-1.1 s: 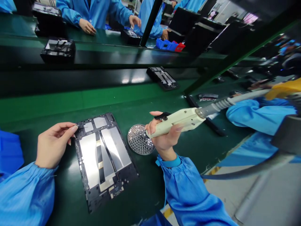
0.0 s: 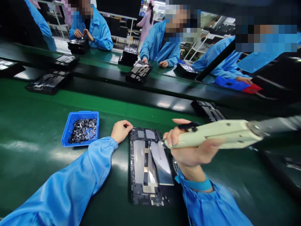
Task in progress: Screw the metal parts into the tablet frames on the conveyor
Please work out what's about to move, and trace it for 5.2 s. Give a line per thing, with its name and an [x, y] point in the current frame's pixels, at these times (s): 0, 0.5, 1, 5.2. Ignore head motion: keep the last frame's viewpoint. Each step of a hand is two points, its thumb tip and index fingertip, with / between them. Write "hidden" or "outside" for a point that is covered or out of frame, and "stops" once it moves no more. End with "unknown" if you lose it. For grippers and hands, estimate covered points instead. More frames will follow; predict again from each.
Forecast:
pale green electric screwdriver: [212, 135] [149, 108] [146, 108] hidden
right hand: [219, 139]/[174, 122] [147, 103]/[134, 105] [140, 104]/[132, 110] unknown

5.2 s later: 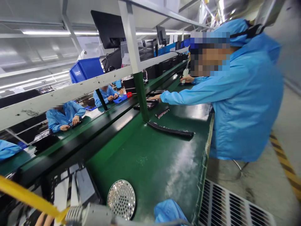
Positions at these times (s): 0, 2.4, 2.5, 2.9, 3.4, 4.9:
pale green electric screwdriver: hidden [116, 176] [113, 181] outside outside [119, 180]

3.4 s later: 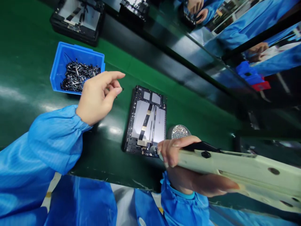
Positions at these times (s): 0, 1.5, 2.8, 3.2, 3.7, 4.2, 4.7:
pale green electric screwdriver: [230, 171] [221, 152] [229, 144] [224, 129] [205, 106] [170, 70] [156, 69]
small metal part: [121, 89] [153, 118] [137, 84] [133, 83] [133, 86] hidden hidden
left hand: [118, 88]/[124, 82] [158, 116]/[148, 115] [138, 84]/[132, 87] [129, 79]/[132, 81] [131, 82]/[133, 86] [131, 85]/[132, 87] [129, 86]/[132, 88]
right hand: [245, 192]/[180, 150] [280, 153]/[236, 128] outside/[257, 116] outside/[259, 97] outside/[233, 67] [208, 22]/[172, 33] [166, 33]/[148, 43]

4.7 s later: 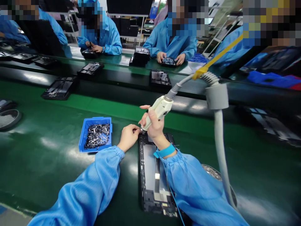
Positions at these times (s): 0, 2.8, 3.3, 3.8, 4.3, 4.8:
pale green electric screwdriver: [157, 112] hidden [243, 169] stops
round perforated metal screw tray: [215, 178] [200, 193] [200, 211] [163, 185] [158, 191] [156, 191]
left hand: [137, 130]/[140, 132] [174, 203]/[193, 169] [191, 186]/[188, 166] [159, 154]/[164, 155] [161, 157]/[166, 160] [162, 157]/[167, 161]

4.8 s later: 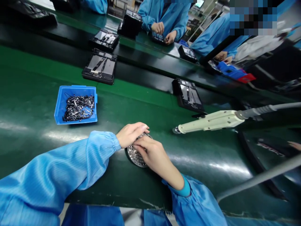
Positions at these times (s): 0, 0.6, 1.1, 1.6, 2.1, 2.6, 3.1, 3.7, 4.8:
round perforated metal screw tray: [140, 151] [141, 151] [142, 153] [142, 151] [142, 150] [141, 148] [137, 155] [144, 142] [144, 140]
left hand: [147, 125]/[149, 130] [147, 127]/[151, 131] [151, 135]/[155, 136] [150, 133]/[155, 135] [115, 152]/[113, 152] [121, 151]/[119, 154] [137, 129]/[139, 129] [149, 134]/[146, 123] [141, 125]/[147, 118]
right hand: [138, 146]/[132, 148] [133, 180]/[132, 147] [139, 186]/[138, 149] [141, 189]/[140, 152] [152, 153]/[152, 146] [135, 167]/[144, 134] [130, 164]/[137, 133] [131, 157]/[141, 122] [135, 159]/[148, 122]

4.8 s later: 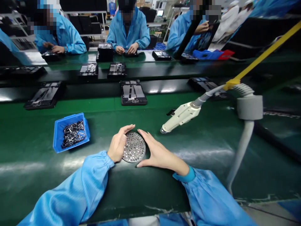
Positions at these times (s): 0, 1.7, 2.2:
pale green electric screwdriver: [180, 117] [177, 106] [211, 117]
black tablet frame: [133, 92] [120, 92] [148, 144]
round perforated metal screw tray: [133, 147] [194, 140] [194, 140]
left hand: [125, 135]/[133, 126] [104, 94]/[106, 97] [128, 159]/[118, 143]
right hand: [136, 168]/[137, 129] [164, 109]/[161, 107] [193, 110]/[192, 122]

